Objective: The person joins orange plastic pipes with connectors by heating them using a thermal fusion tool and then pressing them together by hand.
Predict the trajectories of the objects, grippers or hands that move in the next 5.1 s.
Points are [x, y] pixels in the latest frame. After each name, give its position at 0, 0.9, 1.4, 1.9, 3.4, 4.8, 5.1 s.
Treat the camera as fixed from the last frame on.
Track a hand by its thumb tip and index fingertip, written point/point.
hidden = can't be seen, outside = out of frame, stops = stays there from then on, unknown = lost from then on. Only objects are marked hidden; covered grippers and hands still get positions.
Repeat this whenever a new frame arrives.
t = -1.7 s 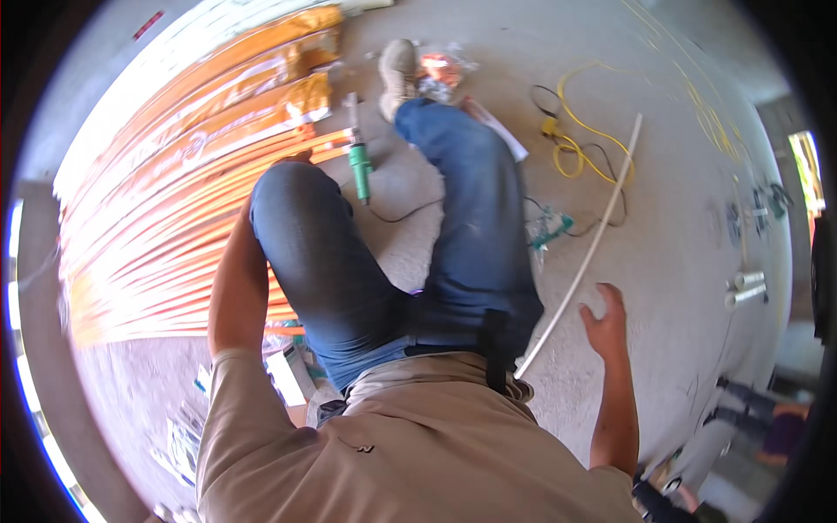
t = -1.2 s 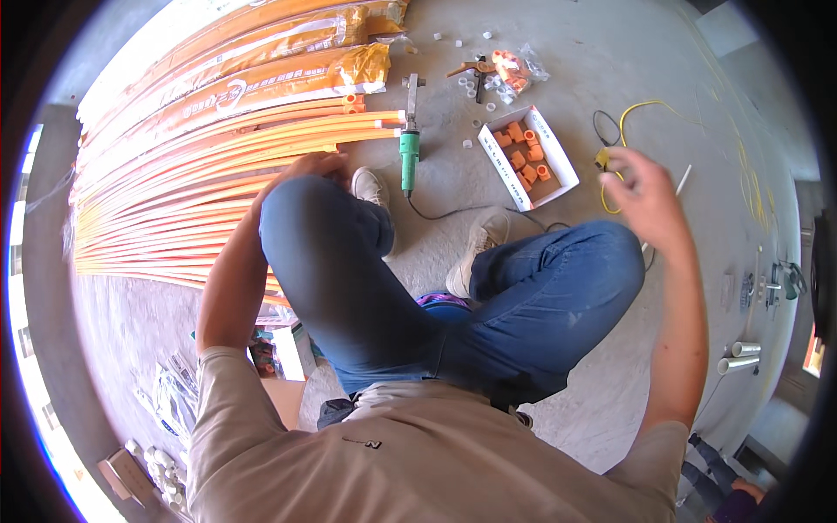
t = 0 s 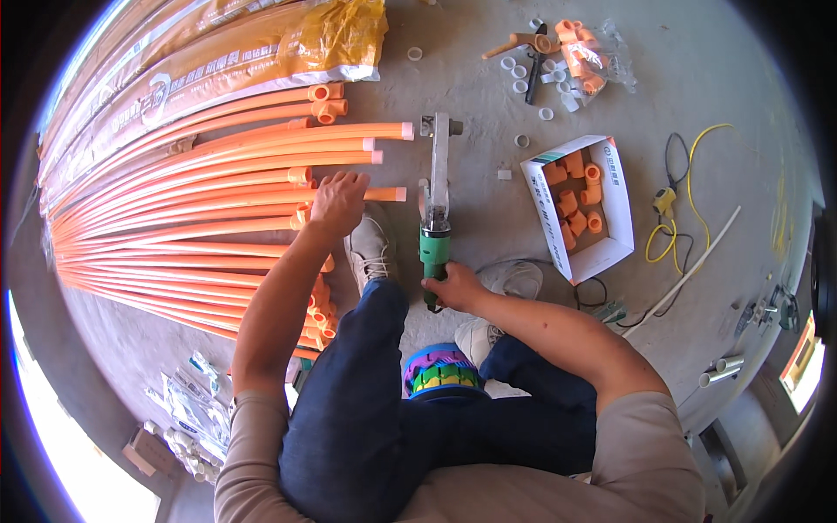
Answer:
long orange plastic pipe: [235, 211] [244, 211] [241, 221] [230, 218] [220, 217] [194, 195] [204, 180]
orange elbow pipe connector: hidden hidden hidden hidden hidden [573, 163] [543, 134]
left hand: [359, 199]/[362, 184] [373, 201]/[370, 175] [364, 208]/[362, 175] [347, 222]/[346, 187] [347, 221]/[336, 217] [327, 169]/[324, 165] [364, 153]/[359, 153]
right hand: [422, 279]/[433, 278] [425, 298]/[434, 289] [444, 318]/[453, 314] [446, 318]/[450, 316] [493, 168]/[502, 155] [562, 164]/[565, 159] [541, 146]/[539, 131]

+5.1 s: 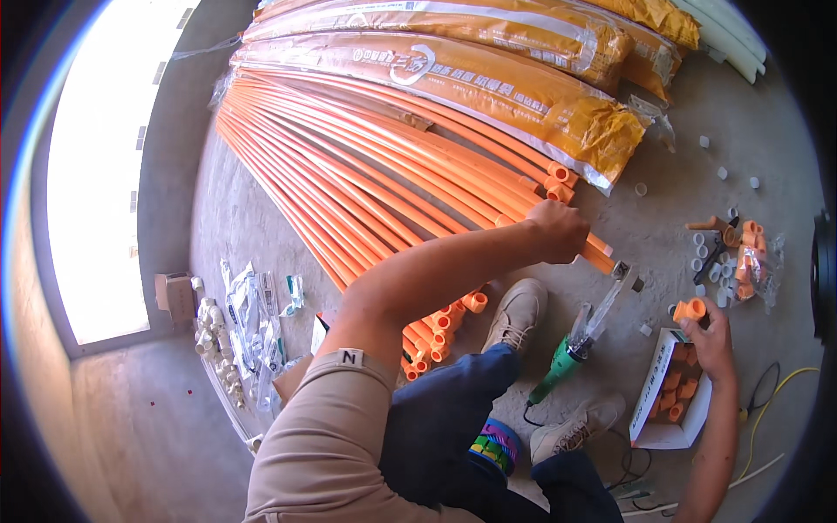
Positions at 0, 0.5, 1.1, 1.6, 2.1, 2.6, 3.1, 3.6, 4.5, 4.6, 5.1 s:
long orange plastic pipe: [425, 169] [470, 187] [491, 185] [485, 187] [477, 202] [477, 201] [478, 203] [486, 211] stops
orange elbow pipe connector: [689, 310] [664, 308] [643, 287] [643, 289] [628, 316] stops
left hand: [562, 242]/[557, 239] [552, 227]/[548, 226] [564, 238]/[560, 231] [566, 241]/[560, 233] [559, 268]/[551, 258] [557, 277]/[550, 263] [560, 284]/[551, 267] [565, 281]/[554, 267] stops
right hand: [683, 320]/[688, 305] [657, 313]/[666, 302] [637, 294]/[646, 279] [633, 296]/[642, 279] [619, 322]/[629, 306] [615, 322]/[624, 307] stops

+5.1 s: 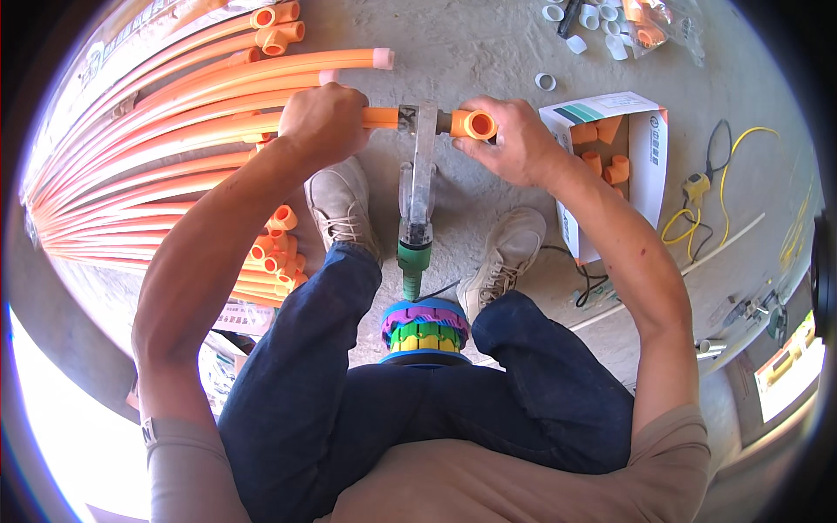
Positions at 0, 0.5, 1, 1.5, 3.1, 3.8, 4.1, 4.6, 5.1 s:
right hand: [462, 139]/[465, 113] [457, 140]/[463, 120] [458, 140]/[461, 119] [457, 141]/[460, 120] [452, 141]/[462, 125] [452, 141]/[458, 115] [451, 142]/[457, 117] [450, 142]/[460, 128] [450, 142]/[466, 132]

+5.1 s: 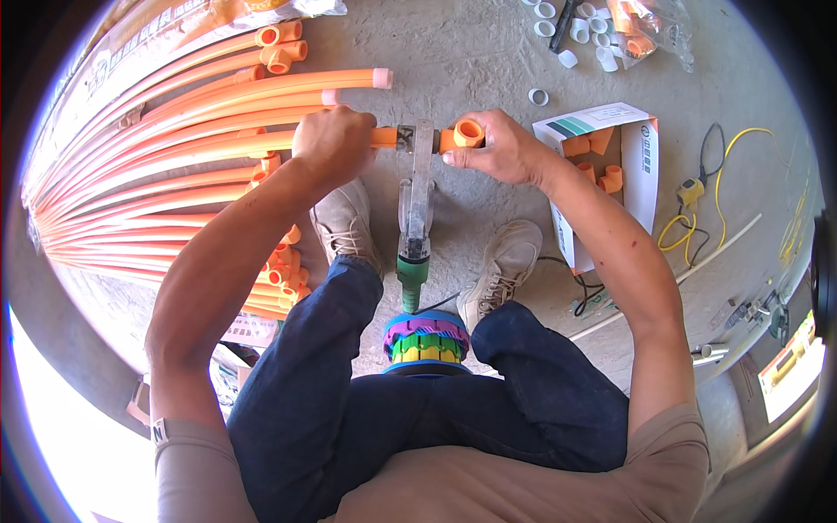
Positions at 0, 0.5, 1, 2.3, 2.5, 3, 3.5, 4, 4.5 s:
left hand: [368, 137]/[359, 135] [366, 137]/[359, 134] [367, 137]/[358, 135] [375, 149]/[354, 130] [380, 143]/[354, 131] [363, 138]/[352, 131] [370, 146]/[352, 132] [385, 147]/[354, 139] [383, 148]/[352, 137]
right hand: [447, 158]/[462, 148] [448, 160]/[453, 138] [447, 159]/[451, 134] [453, 156]/[461, 131] stops

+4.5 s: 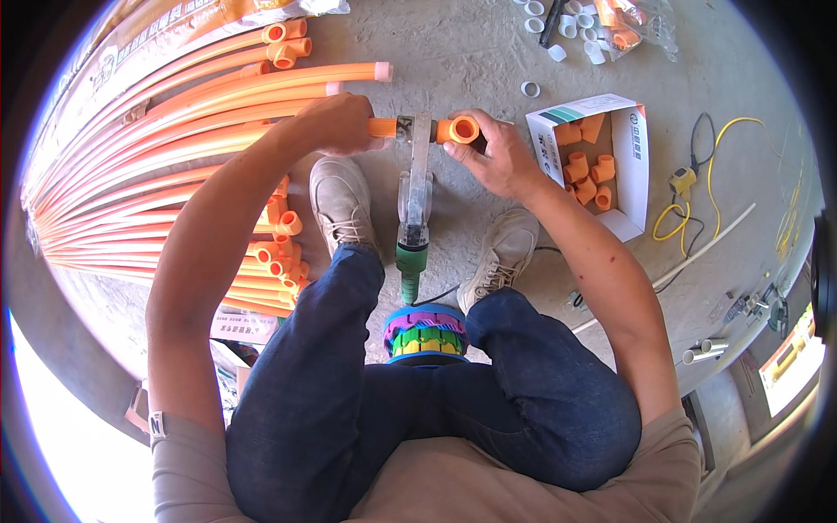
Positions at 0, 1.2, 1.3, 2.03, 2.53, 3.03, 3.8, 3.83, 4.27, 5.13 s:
left hand: [384, 139]/[354, 130] [378, 140]/[357, 129] [382, 139]/[356, 132] [378, 136]/[357, 129] [376, 134]/[358, 128] [372, 135]/[357, 129] [367, 129]/[358, 120] [366, 130]/[356, 122] [362, 140]/[353, 132] [339, 128]/[332, 121]
right hand: [448, 140]/[454, 119] [446, 142]/[452, 121] [446, 142]/[452, 121] [445, 141]/[453, 123] [446, 140]/[454, 124] [446, 140]/[455, 125] [447, 122]/[453, 135] [447, 122]/[452, 135] [448, 128]/[453, 141] [451, 132]/[451, 142]

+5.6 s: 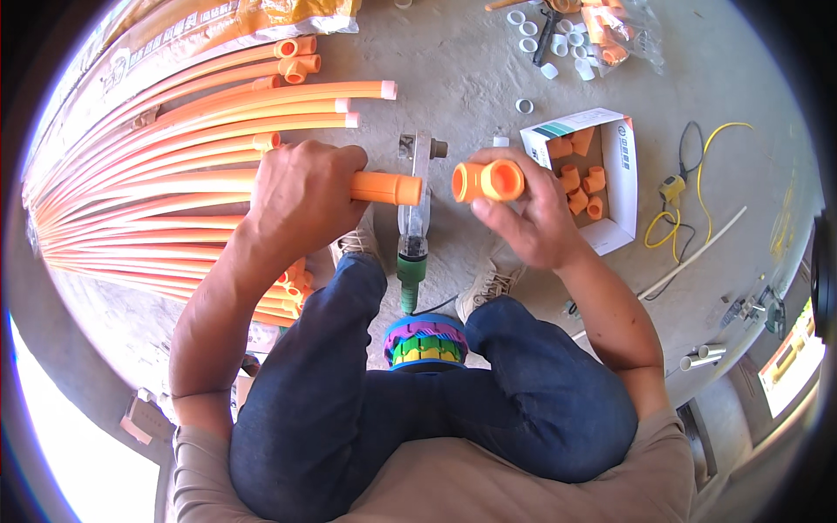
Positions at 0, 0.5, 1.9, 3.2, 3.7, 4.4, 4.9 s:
long orange plastic pipe: [216, 183] [224, 184] [228, 216] [259, 171] [332, 154] [336, 160] [227, 173]
orange elbow pipe connector: [488, 180] [481, 198] [482, 242] [506, 180] [544, 161] [546, 170] [543, 177]
left hand: [353, 181]/[341, 177] [374, 185]/[358, 178] [373, 229]/[369, 226] [403, 182]/[391, 168] [332, 150]/[317, 147] [326, 158]/[321, 152] [334, 164]/[327, 161]
right hand: [478, 191]/[479, 157] [469, 222]/[465, 175] [454, 270]/[466, 208] [491, 199]/[488, 173] [537, 162]/[517, 163] [537, 168]/[517, 173] [534, 176]/[515, 178]

